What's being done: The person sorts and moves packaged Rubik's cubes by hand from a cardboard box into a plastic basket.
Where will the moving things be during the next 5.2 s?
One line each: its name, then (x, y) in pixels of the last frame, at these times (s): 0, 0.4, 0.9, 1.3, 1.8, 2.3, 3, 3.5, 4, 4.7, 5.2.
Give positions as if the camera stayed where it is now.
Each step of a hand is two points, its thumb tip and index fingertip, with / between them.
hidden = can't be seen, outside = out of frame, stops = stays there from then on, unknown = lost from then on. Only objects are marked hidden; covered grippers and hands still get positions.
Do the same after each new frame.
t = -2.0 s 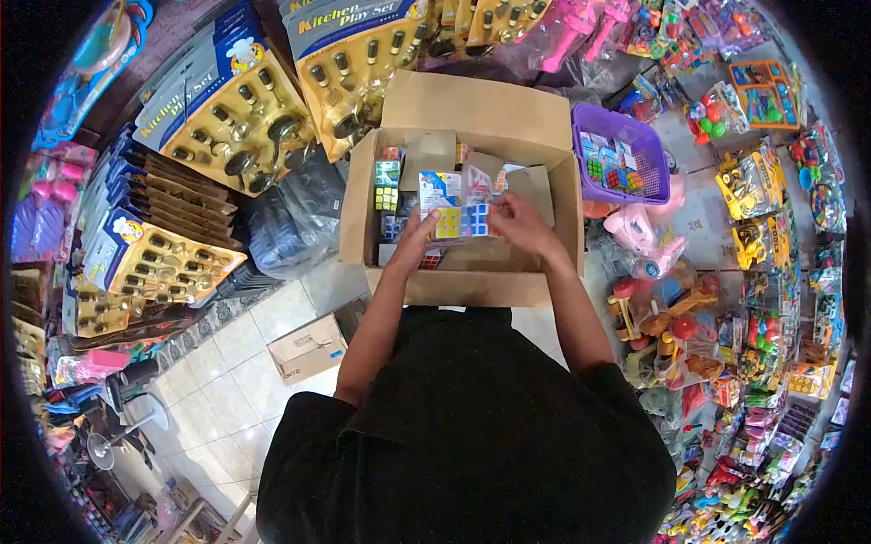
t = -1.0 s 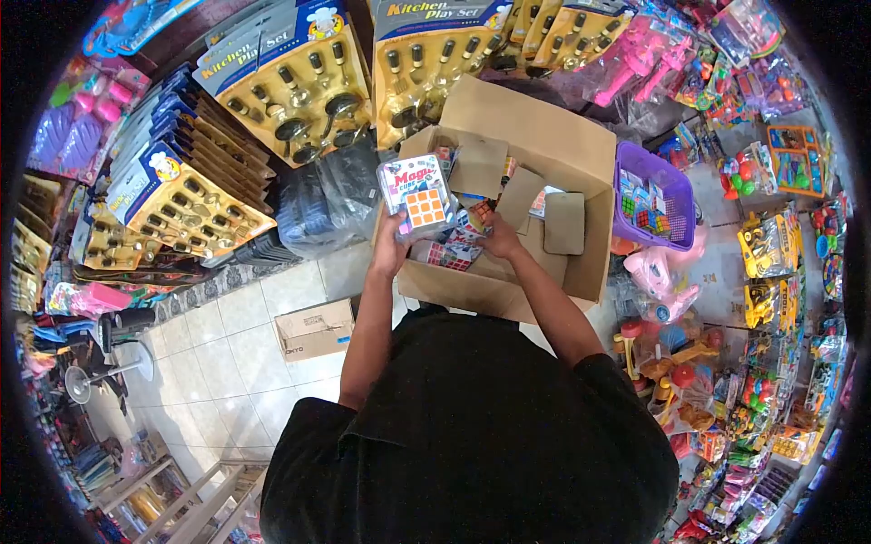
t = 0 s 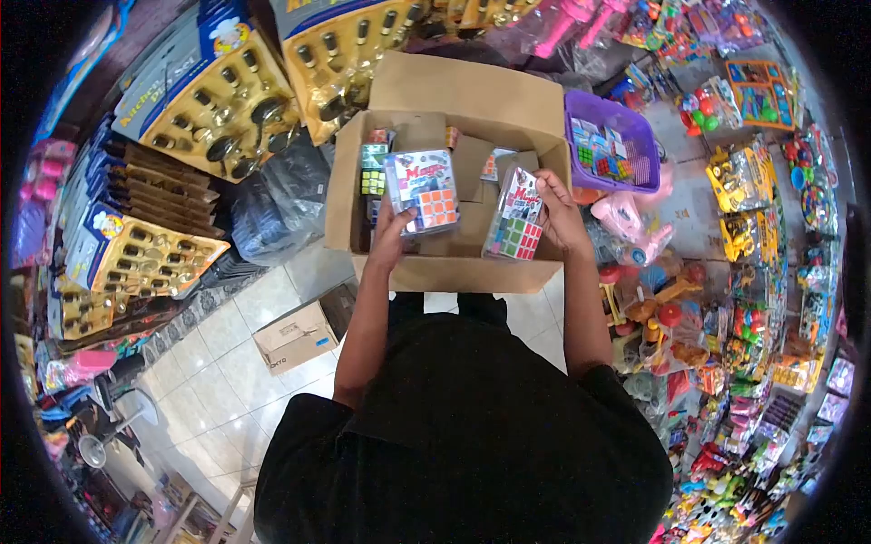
yellow-faced cube in white and blue pack: hidden hidden hidden hidden (643, 195) (616, 152) (562, 119) (562, 115) (576, 120) stops
orange-faced cube in white Magic pack: (426, 192) (516, 206) (602, 252) (622, 253) (650, 206) (627, 161) hidden hidden (602, 130) stops
red-faced cube in white Magic pack: (519, 216) (561, 231) (648, 280) (654, 276) (680, 222) (650, 170) (603, 120) (603, 115) (622, 126) (626, 126) (617, 144)
left hand: (413, 210)/(404, 184) (515, 235)/(512, 206) (611, 270)/(605, 251) (628, 268)/(627, 247) (657, 209)/(652, 196) (632, 167)/(625, 156) (577, 120)/(563, 127) (579, 121)/(566, 120) (606, 126)/(595, 119) (604, 131)/(601, 116) (620, 151)/(617, 137)
right hand: (542, 179)/(534, 182) (596, 212)/(588, 211) (658, 298)/(676, 269) (661, 291)/(668, 287) (692, 230)/(689, 219) (661, 181)/(649, 170) (619, 119)/(603, 123) (618, 114)/(603, 117) (634, 126)/(621, 130) (636, 129)/(626, 131) (626, 147)/(628, 146)

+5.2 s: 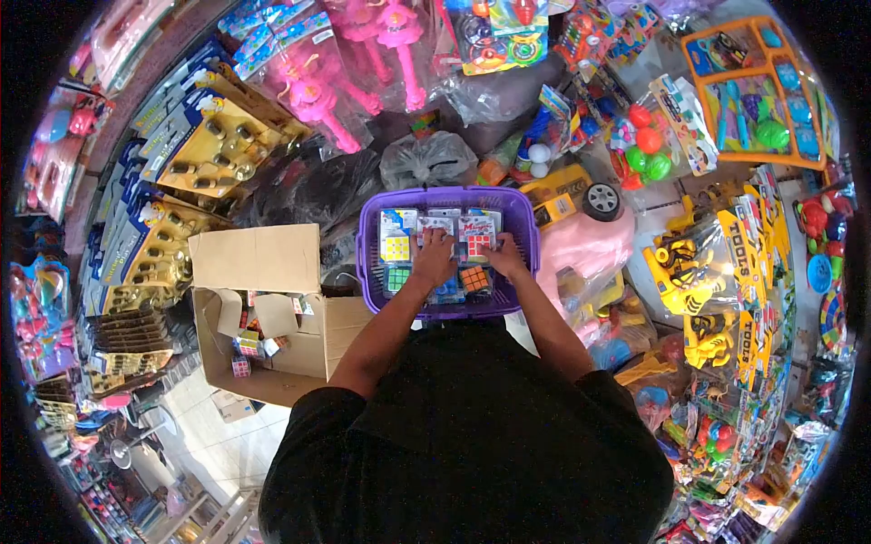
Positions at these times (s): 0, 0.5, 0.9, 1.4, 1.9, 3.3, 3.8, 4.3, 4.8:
white-faced cube on blue card: (227, 311) (227, 311) (227, 311) (227, 311) (227, 311) (227, 311) (226, 312) (222, 326) (220, 354)
left hand: (453, 262)/(452, 240) (444, 279)/(442, 272) (443, 354)/(441, 353) (426, 382)/(420, 375) (422, 409)/(416, 404) (239, 415)/(247, 415) (224, 343)/(216, 332) (198, 344)/(199, 347) (200, 370)/(204, 352)
right hand: (477, 247)/(496, 235) (497, 259)/(520, 245) (449, 363)/(451, 356) (452, 383)/(461, 376) (449, 430)/(447, 420) (276, 398)/(278, 399) (229, 339)/(233, 331) (228, 345)/(240, 330) (217, 370)/(220, 343)

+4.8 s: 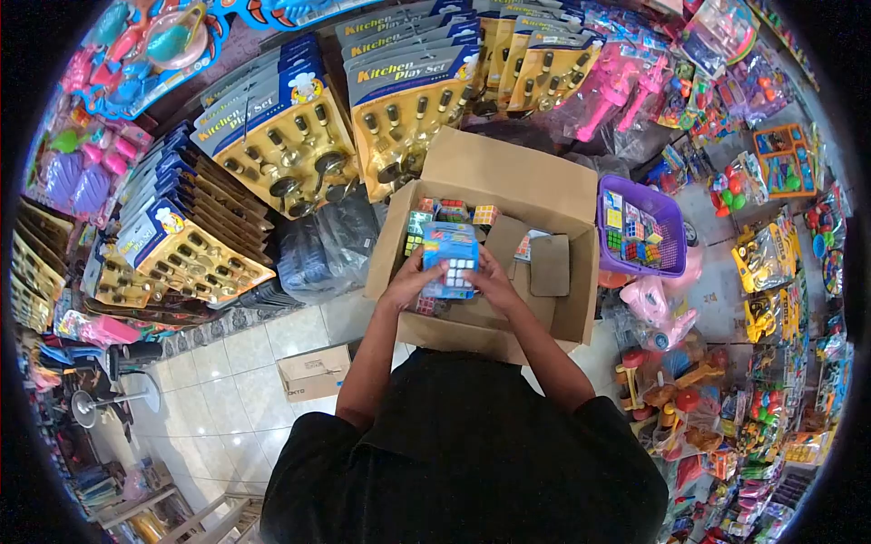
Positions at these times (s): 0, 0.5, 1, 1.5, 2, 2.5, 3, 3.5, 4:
white-faced cube on blue card: (450, 261) (389, 261) (376, 264) (433, 255) (429, 256) (403, 256) (415, 251) (545, 270) (634, 329)
orange-faced cube on blue card: hidden hidden (453, 232) (489, 246) (468, 265) (446, 255) (460, 253) (578, 288) (655, 348)
white-faced cube on blue card: (505, 241) (505, 241) (505, 241) (505, 241) (505, 241) (505, 239) (536, 252) (629, 300) (682, 363)
left hand: (444, 264)/(442, 248) (386, 269)/(370, 254) (367, 271)/(353, 259) (436, 265)/(420, 243) (451, 276)/(435, 254) (430, 269)/(412, 253) (445, 267)/(426, 249) (572, 300)/(558, 273) (652, 356)/(648, 335)
right hand: (463, 273)/(468, 243) (429, 237)/(442, 232) (466, 238)/(463, 235) (513, 244)/(504, 237) (514, 265)/(514, 259) (477, 255)/(509, 249) (551, 265)/(543, 258) (650, 321)/(637, 300) (686, 380)/(685, 361)

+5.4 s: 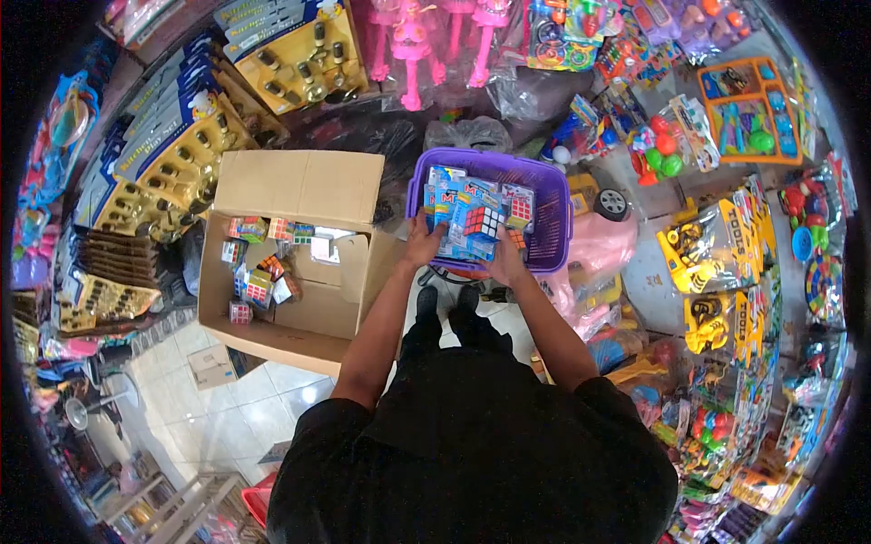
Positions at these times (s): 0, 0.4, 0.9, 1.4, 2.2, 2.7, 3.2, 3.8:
orange-faced cube on blue card: (450, 215) (452, 224) (470, 216) (473, 220) (477, 224) (476, 227) (486, 227) (483, 226)
white-faced cube on blue card: (478, 224) (472, 225) (500, 215) (494, 228) (515, 232) (510, 234) (523, 232) (520, 230)
left hand: (442, 223)/(420, 207) (438, 233)/(426, 231) (464, 224)/(454, 212) (466, 238)/(459, 210) (487, 247)/(495, 220) (483, 253)/(492, 225) (501, 253)/(497, 225) (448, 349)/(437, 348)
right hand: (500, 225)/(479, 221) (488, 226)/(474, 222) (520, 215)/(506, 207) (509, 234)/(506, 222) (531, 244)/(538, 227) (520, 239)/(538, 228) (540, 237)/(553, 223) (485, 347)/(485, 340)

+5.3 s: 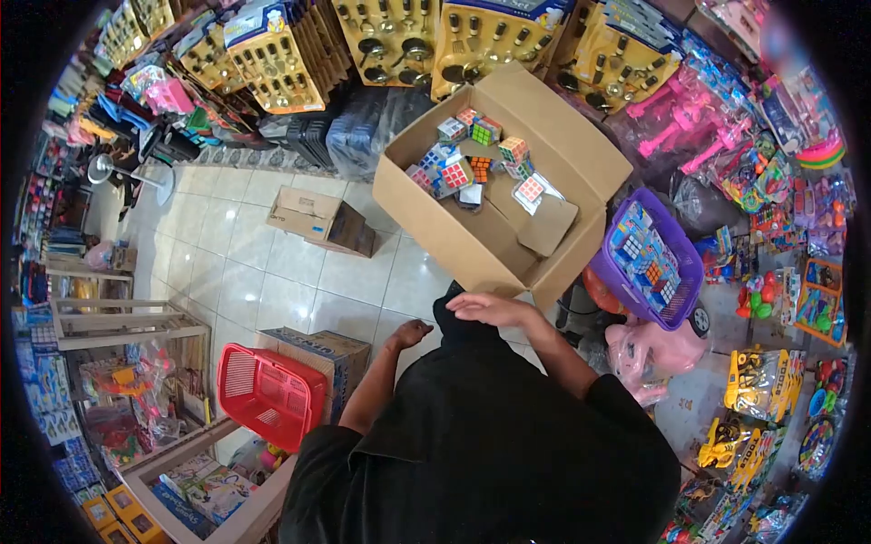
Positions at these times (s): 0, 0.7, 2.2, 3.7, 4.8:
green-faced cube on blue card: (547, 224) (553, 217) (499, 182) (469, 138) hidden
orange-faced cube in clear and white pack: (533, 192) (533, 192) (533, 192) (478, 164) (414, 106)
white and green cube on blue card: hidden hidden hidden (532, 152) (498, 161)
left hand: (432, 327)/(425, 331) (518, 202)/(520, 208) (479, 189)/(487, 191) (451, 143)/(471, 149) (381, 102)/(407, 106)
right hand: (460, 315)/(450, 309) (535, 223)/(528, 223) (546, 231)/(552, 233) (511, 149)/(507, 150) (497, 143)/(501, 134)

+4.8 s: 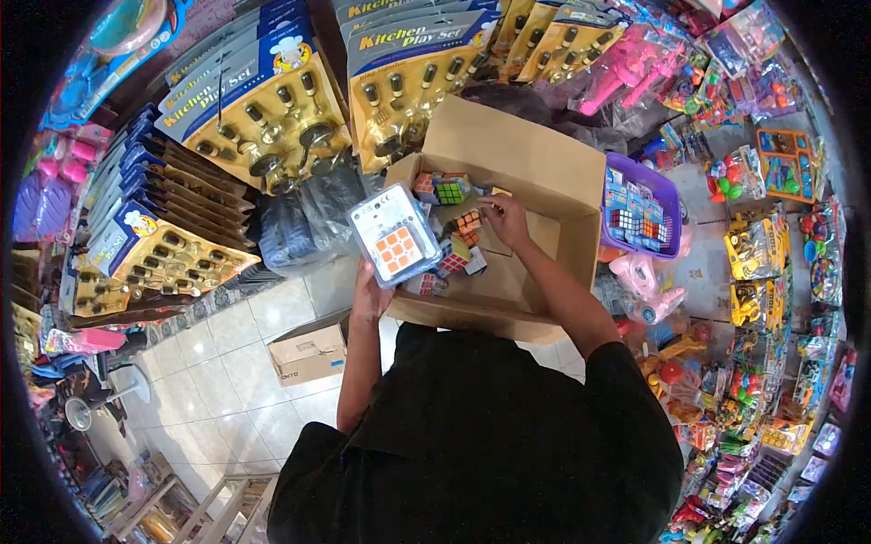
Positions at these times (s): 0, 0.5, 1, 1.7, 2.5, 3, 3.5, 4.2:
green-faced cube on blue card: hidden hidden (575, 275) (641, 327) (670, 247) (657, 209) (631, 182) (646, 177)
orange-faced cube in clear and white pack: (395, 235) (439, 225) (576, 279) (647, 338) (672, 253) (658, 210) (667, 191) (646, 182)
white and green cube on blue card: (498, 231) (554, 246) (624, 329) (649, 380) (678, 281) (674, 234) (685, 210) (670, 204)
left hand: (364, 262)/(383, 238) (414, 245)/(425, 220) (578, 302)/(572, 277) (634, 345)/(633, 329) (672, 266)/(660, 234) (662, 213)/(645, 188) (633, 182)/(616, 170) (662, 186)/(651, 186)
right hand: (485, 211)/(483, 199) (583, 213)/(569, 214) (668, 300)/(642, 293) (662, 380)/(672, 354) (694, 284)/(683, 268) (690, 233)/(673, 222) (697, 204)/(684, 201) (681, 189)/(667, 188)

